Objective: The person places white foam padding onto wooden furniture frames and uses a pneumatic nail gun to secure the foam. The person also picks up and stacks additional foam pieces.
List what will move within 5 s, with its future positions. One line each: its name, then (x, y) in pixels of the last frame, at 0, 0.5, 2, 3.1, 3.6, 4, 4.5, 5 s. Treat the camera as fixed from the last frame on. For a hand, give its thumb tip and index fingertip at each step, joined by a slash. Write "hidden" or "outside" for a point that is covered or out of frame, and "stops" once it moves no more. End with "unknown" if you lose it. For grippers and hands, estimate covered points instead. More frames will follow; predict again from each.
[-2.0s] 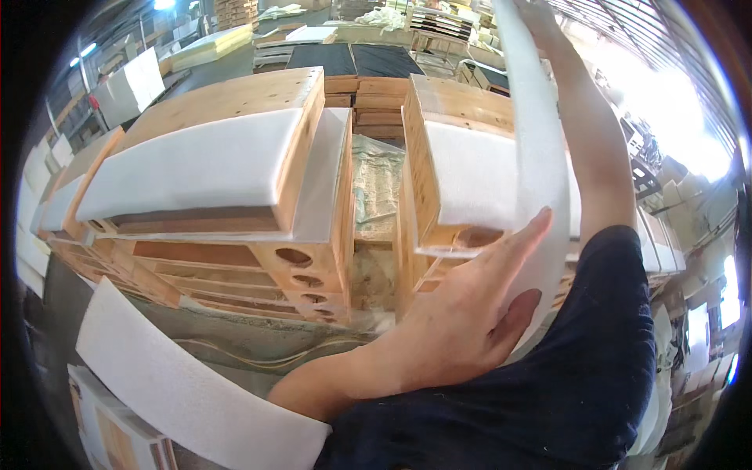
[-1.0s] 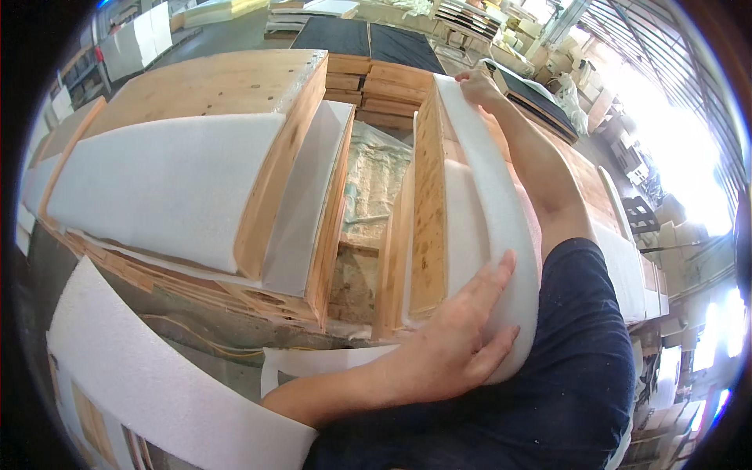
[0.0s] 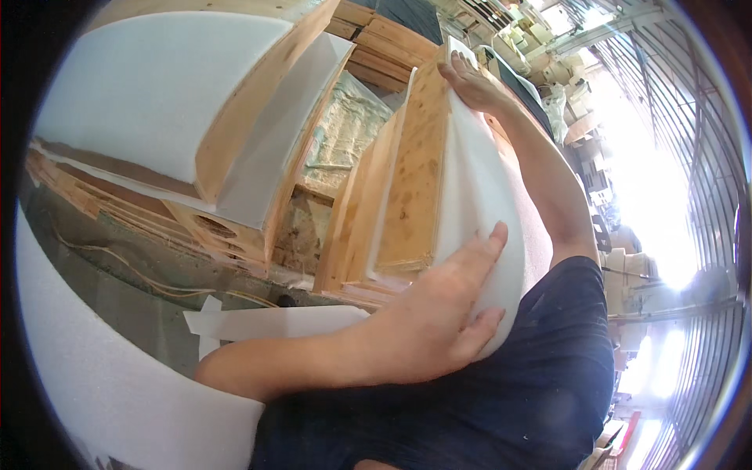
white foam strip: (488, 200) (483, 205) hidden (216, 83) (198, 106) (184, 94) (194, 109) (485, 94)
white foam strip: (117, 388) (135, 443) hidden hidden hidden hidden hidden hidden
left hand: (497, 313)/(504, 219) (539, 254)/(512, 232) (42, 290)/(47, 244) (163, 63)/(172, 37) (161, 79)/(181, 58) (151, 76)/(169, 56) (147, 119)/(172, 113) (290, 322)/(314, 291)
right hand: (441, 66)/(455, 55) (443, 102)/(451, 69) unknown

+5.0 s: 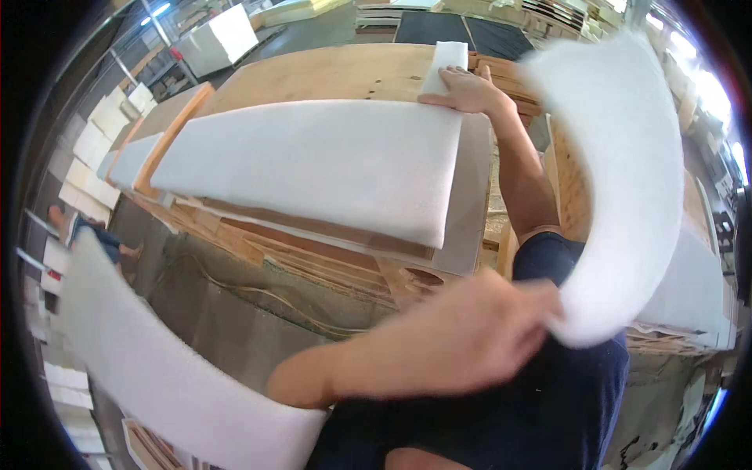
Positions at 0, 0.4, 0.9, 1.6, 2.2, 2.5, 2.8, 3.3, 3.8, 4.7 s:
white foam strip: (629, 188) (266, 232) (119, 286) (168, 171) (220, 146) (222, 148) (225, 145) (201, 150) (191, 154) (129, 178)
white foam strip: (170, 382) (317, 419) (153, 424) (83, 281) (94, 219) (98, 217) (101, 218) (103, 233) (104, 236) (82, 242)
left hand: (537, 335)/(551, 315) (265, 294)/(282, 268) (147, 344)/(146, 319) (124, 222)/(131, 198) (146, 159)/(162, 145) (151, 160)/(169, 142) (153, 159)/(171, 142) (149, 163)/(166, 148) (150, 162)/(172, 155) (125, 189)/(132, 179)
right hand: (422, 104)/(449, 76) (444, 85)/(403, 27) (67, 196)/(83, 157) (197, 3)/(200, 4) (263, 48)/(270, 48) (263, 58)/(268, 58) (262, 58)/(269, 55) (228, 85)/(245, 74) (209, 101)/(231, 84) (120, 137)/(131, 141)

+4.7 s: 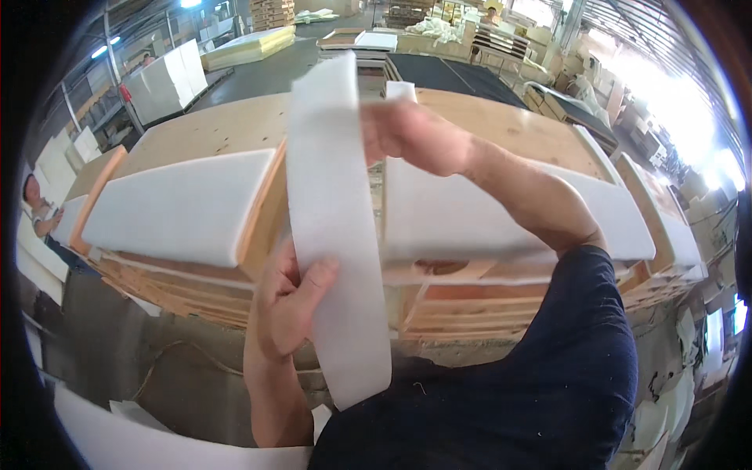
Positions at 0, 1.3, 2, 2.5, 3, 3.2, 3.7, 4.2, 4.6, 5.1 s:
white foam strip: (335, 229) (262, 202) (253, 216) (245, 216) (286, 222) (149, 238) (65, 261) (114, 141) (143, 136) (135, 145)
white foam strip: (165, 452) (86, 305) (82, 327) (76, 343) (77, 344) (81, 401) hidden (59, 376) (47, 284) (59, 254)
left hand: (332, 261)/(336, 233) (235, 174)/(232, 161) (236, 180)/(234, 172) (233, 183)/(236, 185) (264, 221)/(274, 218) (136, 225)/(144, 219) (75, 308)/(78, 299) (67, 255)/(71, 250) (90, 190)/(102, 187) (106, 174)/(121, 170)
right hand: (371, 100)/(329, 131) (312, 82)/(314, 82) (275, 114)/(296, 100) (254, 146)/(282, 121) (249, 141)/(270, 124) (185, 119)/(195, 124) (53, 222)/(61, 224) (105, 121)/(111, 100) (137, 128)/(143, 108) (139, 133)/(148, 114)

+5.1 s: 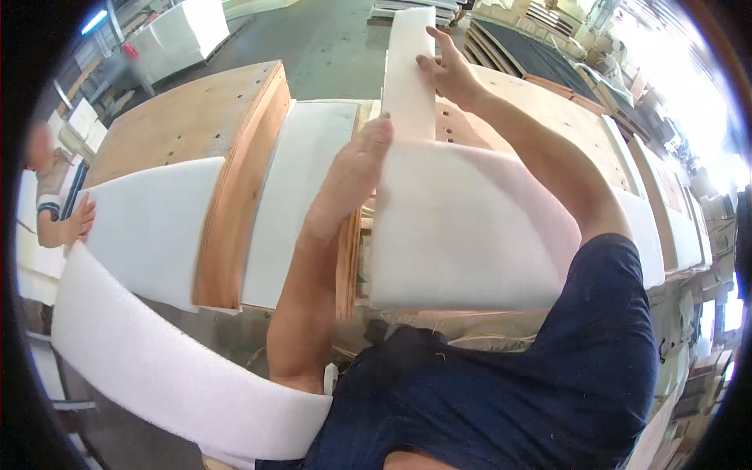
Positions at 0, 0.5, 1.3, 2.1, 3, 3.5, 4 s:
white foam strip: (410, 76) (406, 83) (410, 98) (416, 89) stops
white foam strip: (170, 370) (183, 342) (192, 363) (122, 468) (72, 381) (85, 410) (56, 368)
left hand: (383, 121)/(386, 119) (428, 141)/(401, 122) (422, 150)/(393, 122) (123, 451)/(144, 431) (164, 401)/(155, 390) (143, 469)/(125, 426) (71, 407)/(64, 375)
right hand: (420, 57)/(431, 32) (417, 68)/(424, 40) (384, 54)/(390, 39) unknown

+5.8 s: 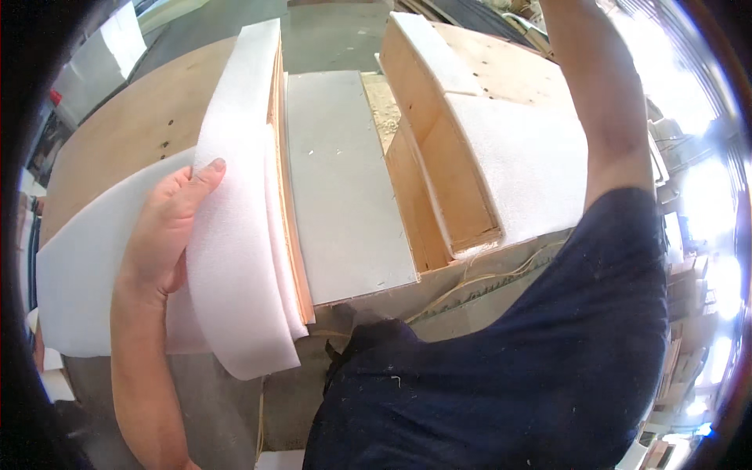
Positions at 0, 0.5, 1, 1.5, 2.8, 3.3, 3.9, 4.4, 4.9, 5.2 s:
white foam strip: (432, 53) (429, 56) (427, 45) (432, 46) hidden (448, 41) (448, 41) (448, 41) hidden hidden
white foam strip: (235, 200) (280, 69) (280, 69) (280, 69) (280, 69) (229, 225) (226, 223) (426, 311) outside outside
left hand: (223, 158)/(237, 173) (304, 93)/(292, 58) (444, 89)/(435, 75) (445, 92)/(438, 88) (176, 162)/(163, 177) (199, 159)/(214, 183) (205, 176)/(218, 190) (440, 282)/(408, 293) unknown
right hand: outside (468, 97)/(464, 87) (459, 74)/(456, 69) (470, 93)/(467, 87) (291, 59)/(298, 49) (213, 121)/(211, 121) (211, 136)/(216, 117) (196, 136)/(200, 109) (236, 58)/(243, 50) unknown

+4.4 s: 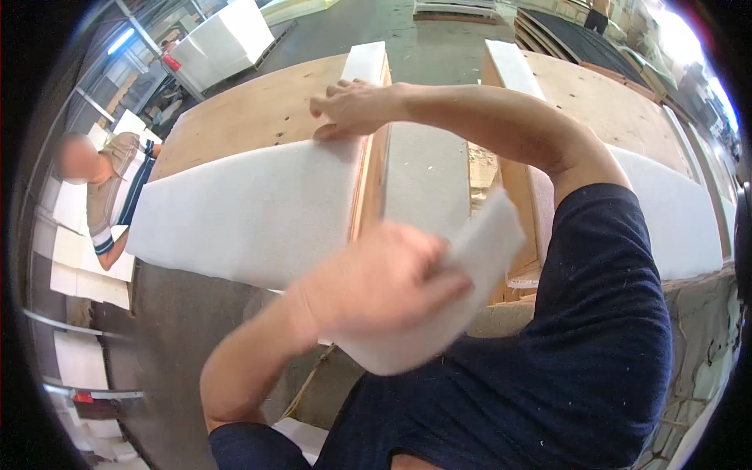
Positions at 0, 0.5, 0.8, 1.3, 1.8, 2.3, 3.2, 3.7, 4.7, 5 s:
white foam strip: (441, 305) (229, 428) (185, 435) (122, 334) (154, 241) (199, 204) (191, 205) (147, 222) (176, 252) (135, 295)
left hand: (458, 282)/(433, 286) (160, 437)/(164, 430) (136, 435)/(138, 429) (124, 359)/(125, 342) (114, 254)/(124, 243) (127, 226)/(140, 214) (129, 224)/(143, 219) (127, 228)/(140, 225) (140, 225)/(149, 222) (119, 283)/(124, 274)
right hand: (313, 127)/(320, 107) (357, 69)/(365, 62) (150, 173)/(154, 171) (45, 168)/(44, 167) (157, 89)/(163, 87) (204, 85)/(212, 81) (196, 111)/(208, 97) unknown

